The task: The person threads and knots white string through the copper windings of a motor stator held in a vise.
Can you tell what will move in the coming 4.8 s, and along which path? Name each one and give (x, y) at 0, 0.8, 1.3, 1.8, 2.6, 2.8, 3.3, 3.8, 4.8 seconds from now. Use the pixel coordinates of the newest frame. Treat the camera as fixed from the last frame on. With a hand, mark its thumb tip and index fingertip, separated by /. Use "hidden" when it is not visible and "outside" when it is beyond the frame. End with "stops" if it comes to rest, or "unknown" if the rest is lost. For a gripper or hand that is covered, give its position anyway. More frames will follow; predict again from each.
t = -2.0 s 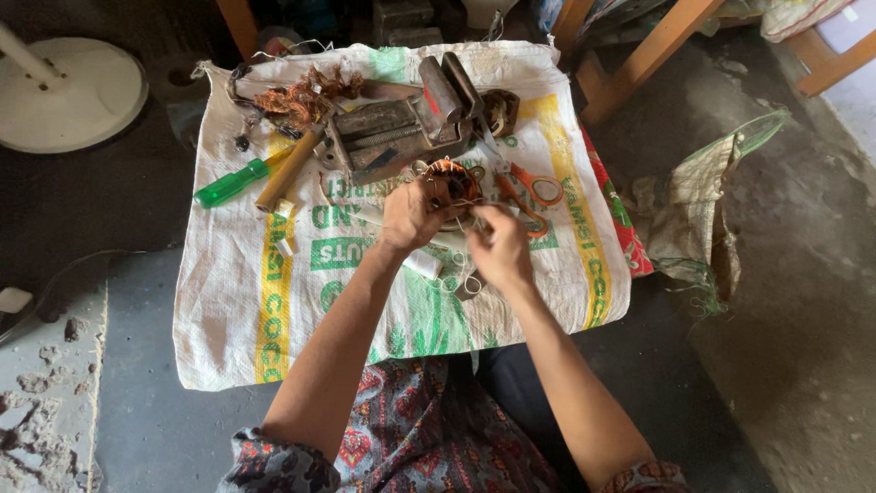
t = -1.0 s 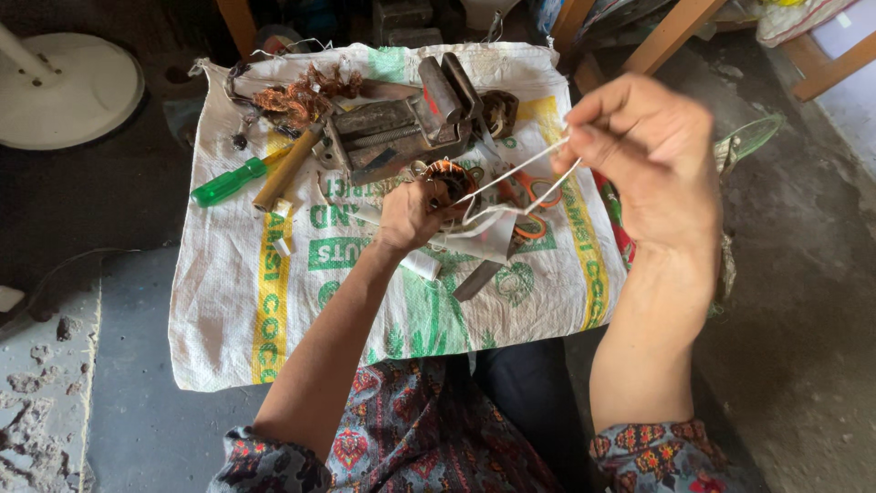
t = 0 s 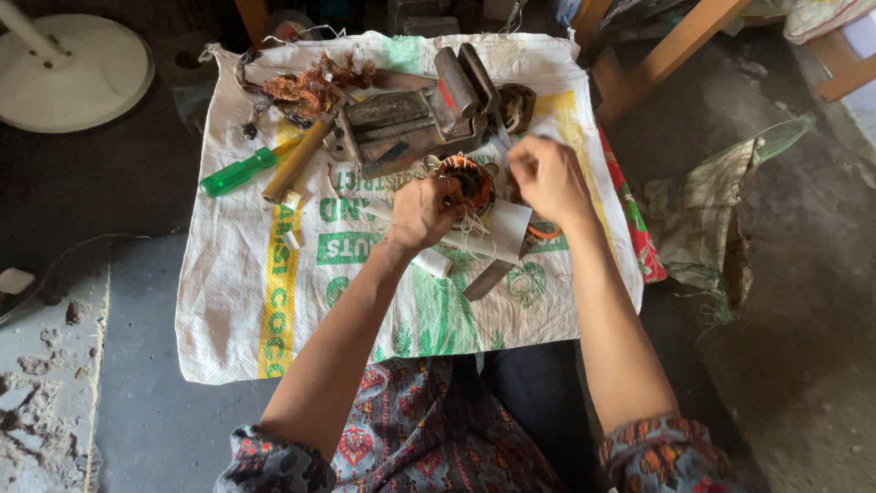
white string: (474, 222) (488, 216) (535, 157) (484, 217) (507, 185) (526, 162) (476, 206) stops
right hand: (519, 173)/(513, 161) (507, 231)/(519, 229) (604, 73)/(610, 80) (498, 231)/(509, 204) (534, 171)/(542, 172) (575, 130)/(580, 131) (491, 215)/(489, 193) (494, 202)/(483, 198) (490, 212)/(493, 214)

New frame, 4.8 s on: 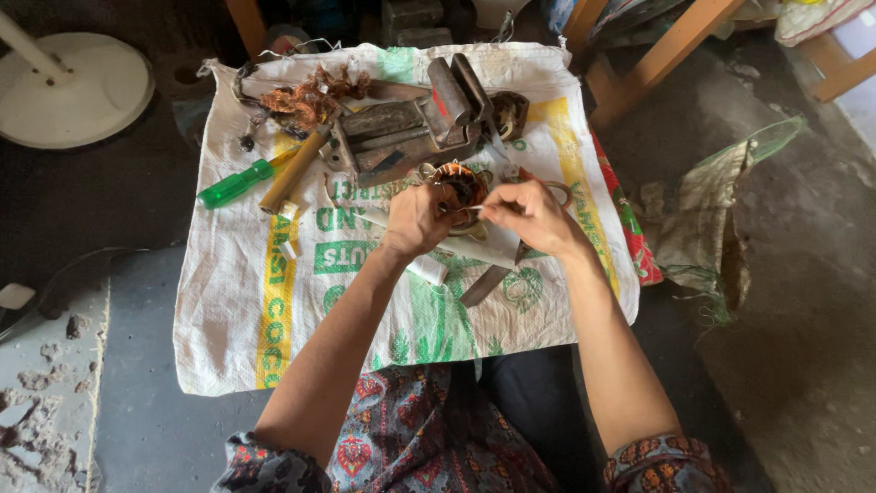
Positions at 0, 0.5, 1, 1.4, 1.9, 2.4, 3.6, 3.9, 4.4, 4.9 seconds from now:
white string: (474, 208) (489, 192) (471, 192) (455, 170) (472, 218) (462, 216) (461, 211) (461, 218) (472, 208) (479, 206)
right hand: (485, 215)/(488, 218) (481, 164)/(476, 175) (468, 155)/(469, 173) (455, 161)/(462, 180) (481, 194)/(488, 216) (478, 228)/(475, 217) (491, 212)/(488, 211) (480, 231)/(489, 229) (481, 216)/(492, 212) (484, 210)/(491, 205)

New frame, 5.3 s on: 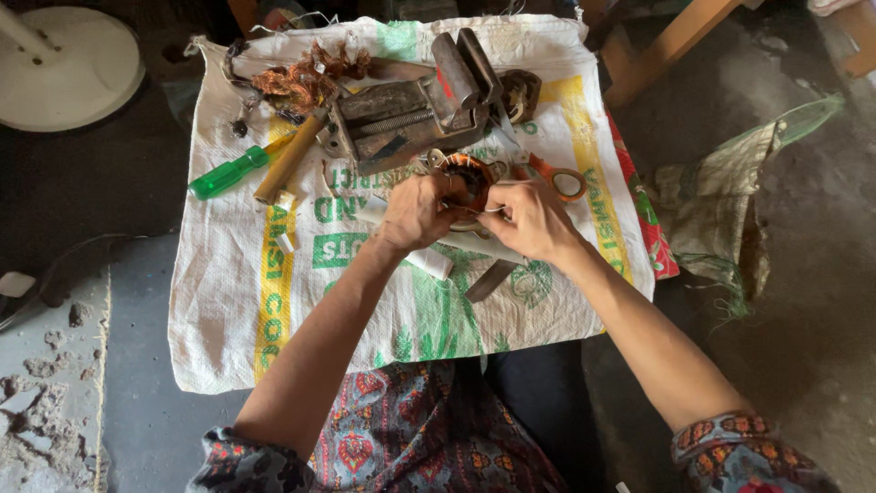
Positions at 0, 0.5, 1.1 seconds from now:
left hand: (461, 214)/(463, 198) (482, 227)/(457, 190) (454, 206)/(461, 202)
right hand: (483, 218)/(494, 216) (491, 222)/(492, 219) (482, 198)/(491, 204)

